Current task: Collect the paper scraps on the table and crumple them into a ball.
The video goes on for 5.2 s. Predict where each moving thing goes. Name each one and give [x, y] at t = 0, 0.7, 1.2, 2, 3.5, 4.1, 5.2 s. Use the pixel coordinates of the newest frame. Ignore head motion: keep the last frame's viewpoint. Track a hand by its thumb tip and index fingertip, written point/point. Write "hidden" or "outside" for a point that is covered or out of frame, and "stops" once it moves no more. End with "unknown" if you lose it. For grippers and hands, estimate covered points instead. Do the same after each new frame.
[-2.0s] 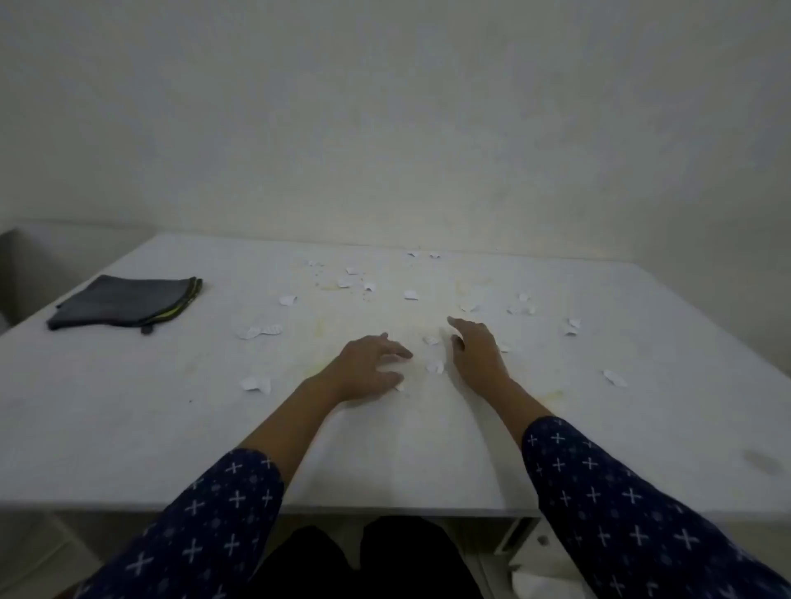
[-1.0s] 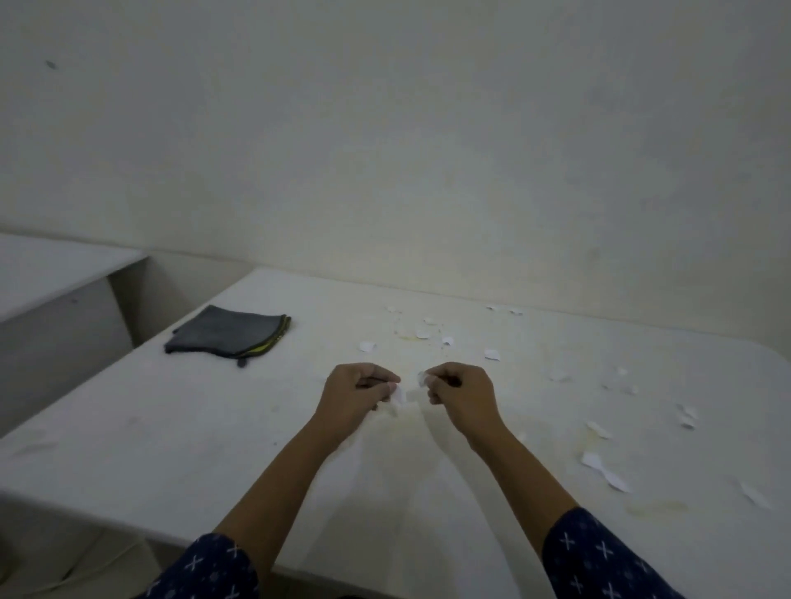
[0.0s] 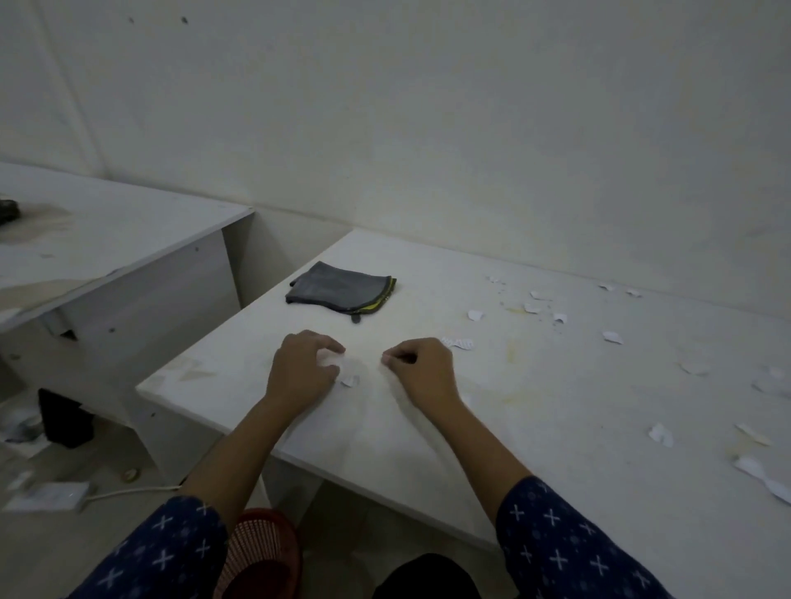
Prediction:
white paper scrap: [447, 342] [438, 340] [428, 338] [333, 375] stops
white paper scrap: hidden [464, 393] [452, 386] [359, 386] stops
white paper scrap: [463, 343] [463, 343] [463, 343] [463, 343] [457, 346] [492, 388] [334, 374]
white paper scrap: [475, 315] [475, 315] [475, 315] [475, 315] [481, 309] [486, 313] [360, 389]
left hand: [336, 364]/[341, 351] [440, 341]/[440, 327] [416, 338]/[417, 329] [328, 356]/[328, 352] [448, 348]/[455, 343] [493, 385]/[488, 362] [331, 364]/[332, 362]
right hand: [385, 359]/[384, 360] [449, 402]/[457, 393] [456, 383]/[453, 372] [372, 382]/[369, 380] [478, 308]/[482, 314] [490, 312]/[490, 318] [366, 384]/[372, 389]

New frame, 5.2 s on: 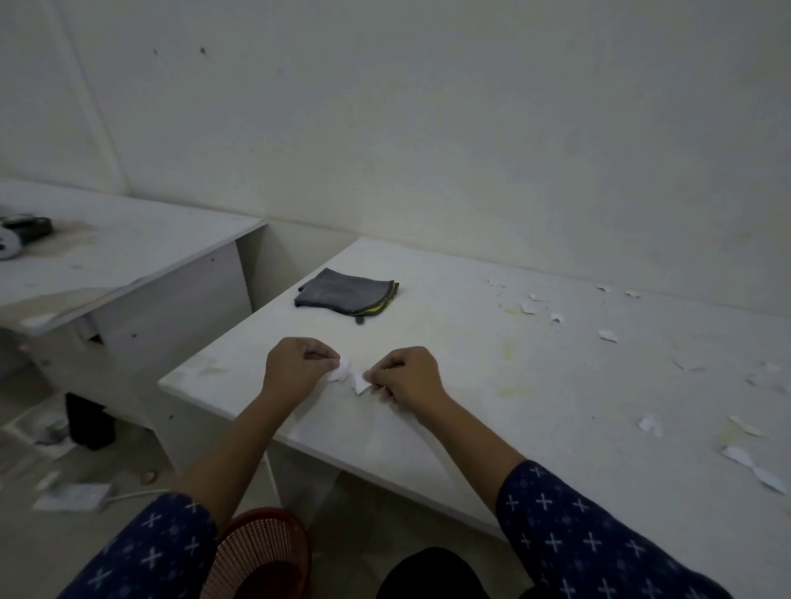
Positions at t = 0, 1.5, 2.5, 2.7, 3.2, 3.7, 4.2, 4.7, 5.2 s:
white paper scrap: [650, 425] [656, 418] [483, 382] [412, 371] [338, 369] hidden hidden hidden hidden
white paper scrap: [738, 456] [755, 453] [529, 391] [461, 377] [356, 374] hidden hidden hidden hidden
white paper scrap: [770, 480] [770, 480] [770, 480] [770, 480] [770, 480] [770, 480] [779, 479] [788, 478] outside
left hand: [336, 360]/[337, 358] [646, 422]/[666, 427] [469, 379]/[479, 374] [402, 369]/[411, 360] [326, 362]/[340, 356] [388, 380]/[399, 351] [697, 459]/[698, 410] outside outside
right hand: [367, 377]/[373, 383] [740, 453]/[725, 440] [524, 393]/[513, 385] [459, 376]/[451, 365] [366, 374]/[361, 367] [438, 369]/[435, 348] [732, 437]/[738, 398] outside outside

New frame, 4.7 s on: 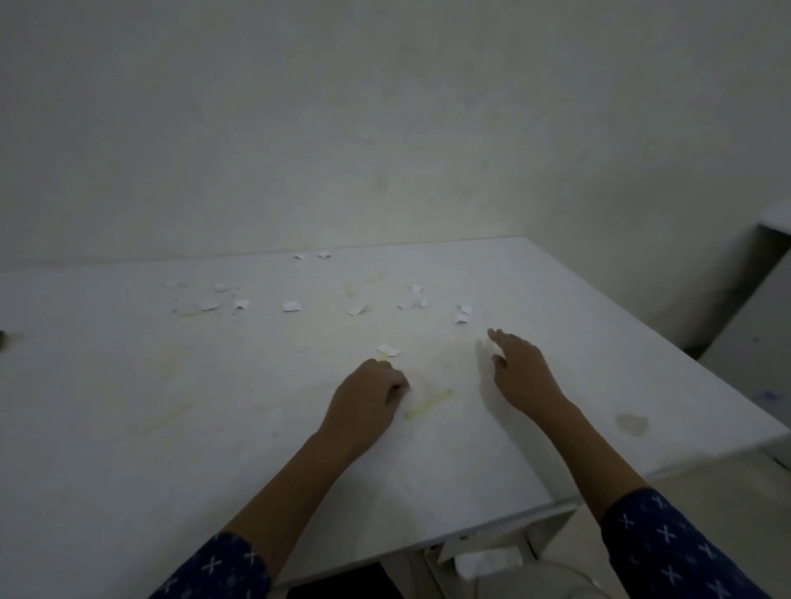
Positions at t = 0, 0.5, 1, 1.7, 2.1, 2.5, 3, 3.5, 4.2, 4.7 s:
white paper scrap: [404, 384] [415, 371] [317, 378] outside outside hidden hidden hidden hidden hidden
white paper scrap: [497, 351] [496, 361] [364, 380] outside outside hidden hidden hidden hidden hidden
white paper scrap: [241, 304] [241, 304] [241, 304] [241, 304] [241, 304] [241, 304] [241, 304] [248, 298] [115, 359] outside
white paper scrap: [292, 306] [292, 306] [292, 306] [292, 306] [292, 306] [292, 306] [292, 306] [294, 300] [136, 358] outside
left hand: [404, 382]/[410, 386] [421, 378]/[419, 374] [314, 386]/[313, 374] outside outside outside/[9, 406] [222, 313]/[229, 298] [237, 296]/[248, 300] [93, 363]/[92, 361] outside
right hand: [503, 356]/[495, 330] [500, 361]/[500, 367] [365, 383]/[364, 380] outside outside [98, 423]/[81, 422] [297, 304]/[291, 295] [299, 302]/[292, 301] [136, 358]/[140, 361] outside

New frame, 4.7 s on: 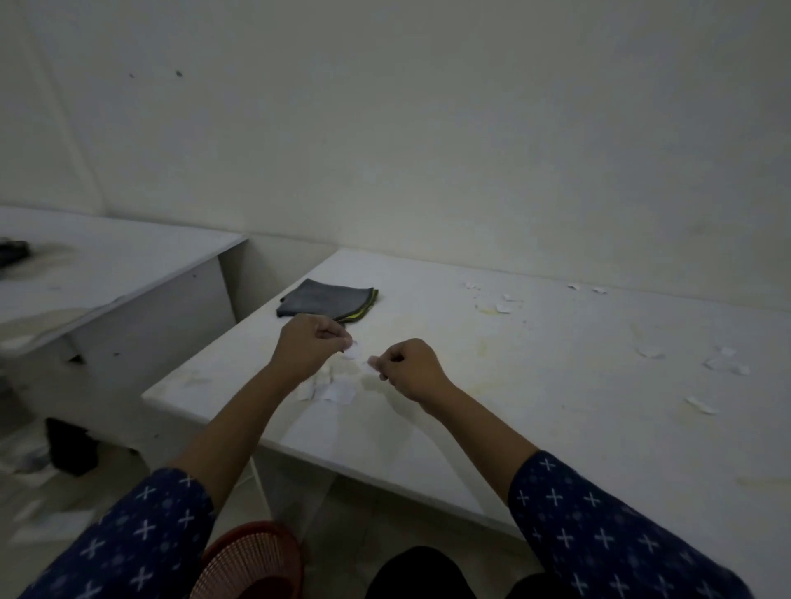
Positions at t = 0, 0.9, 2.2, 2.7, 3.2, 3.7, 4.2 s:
white paper scrap: [471, 285] [471, 285] [474, 279] [441, 316] [331, 362] [328, 381] hidden
white paper scrap: [503, 309] [503, 309] [521, 296] [476, 319] [360, 380] [346, 386] hidden
left hand: [349, 343]/[348, 340] [417, 328]/[428, 325] [469, 278]/[472, 280] [432, 315]/[439, 315] [331, 364]/[333, 355] [321, 371]/[329, 373] [433, 374]/[445, 347]
right hand: [372, 358]/[379, 381] [485, 330]/[472, 326] [531, 296]/[526, 297] [473, 325]/[472, 322] [368, 379]/[367, 373] [361, 382]/[355, 378] [478, 382]/[488, 346]

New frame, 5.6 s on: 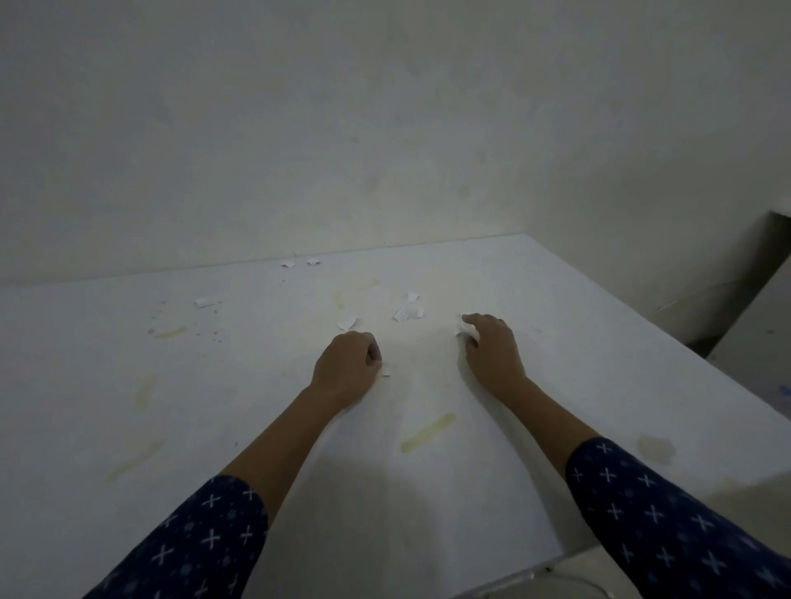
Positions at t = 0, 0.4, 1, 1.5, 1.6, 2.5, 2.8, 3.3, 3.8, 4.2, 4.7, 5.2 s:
white paper scrap: [384, 368] [384, 365] [364, 363] [324, 374] [304, 376] outside outside hidden hidden hidden hidden hidden
white paper scrap: [467, 331] [451, 326] [413, 349] [377, 371] [348, 369] outside outside hidden hidden hidden hidden hidden
white paper scrap: [349, 324] [349, 324] [349, 324] [349, 324] [349, 324] [349, 324] [349, 324] [349, 324] [349, 324] [356, 318] [327, 319] [182, 378]
white paper scrap: [402, 315] [402, 315] [402, 315] [402, 315] [402, 315] [402, 315] [402, 315] [402, 315] [402, 315] [402, 315] [368, 306] [198, 377]
left hand: [374, 361]/[376, 363] [369, 345]/[371, 347] [346, 363]/[354, 360] [298, 372]/[312, 368] [279, 377]/[296, 371] outside outside [71, 467]/[77, 414] [344, 345]/[340, 322] [349, 316]/[358, 311] [325, 317]/[326, 316] [172, 385]/[171, 379]
right hand: [471, 338]/[466, 323] [457, 325]/[453, 334] [380, 370]/[368, 367] [381, 364]/[371, 351] [355, 365]/[356, 355] outside outside [130, 422]/[137, 371] [388, 345]/[396, 312] [408, 300]/[407, 285] [362, 312]/[365, 311] [198, 383]/[205, 377]

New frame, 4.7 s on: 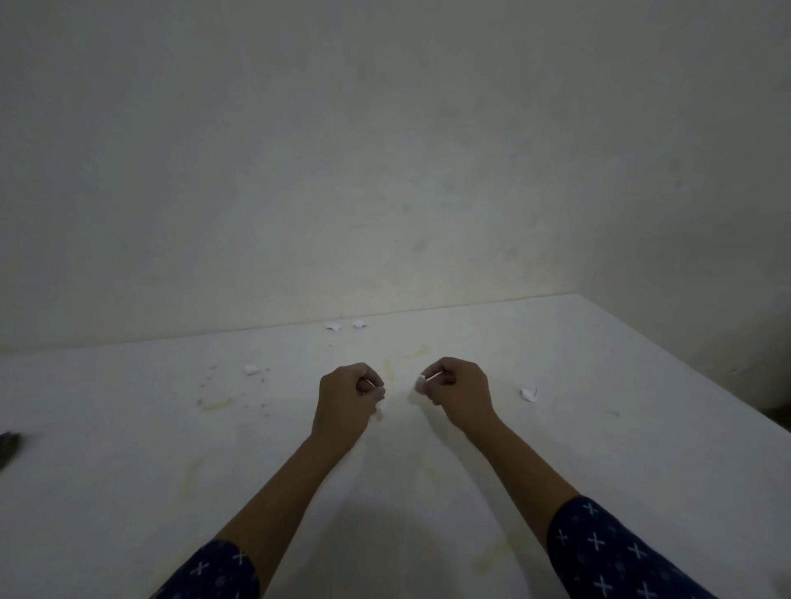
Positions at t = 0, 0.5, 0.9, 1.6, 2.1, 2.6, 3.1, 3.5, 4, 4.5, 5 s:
white paper scrap: [379, 398] [232, 472] outside outside hidden hidden hidden hidden hidden hidden hidden
white paper scrap: [421, 383] [247, 473] [31, 589] outside hidden hidden hidden hidden hidden hidden hidden
white paper scrap: [253, 369] [253, 369] [253, 369] [253, 369] [253, 369] [254, 365] [255, 360] [239, 363] [189, 400] outside outside
white paper scrap: [334, 327] [334, 327] [334, 327] [334, 327] [334, 327] [334, 327] [330, 326] [324, 322] [214, 371] outside outside
left hand: [377, 396]/[378, 395] [222, 480]/[222, 474] outside outside outside [233, 391]/[241, 366] [263, 362]/[260, 359] [258, 361]/[250, 368] [179, 401]/[179, 402] outside outside
right hand: [415, 389]/[419, 388] [248, 480]/[256, 473] [51, 586]/[51, 585] outside [44, 589]/[46, 572] [301, 380]/[314, 350] [330, 326]/[333, 323] [333, 318]/[329, 326] [222, 382]/[218, 385] outside outside

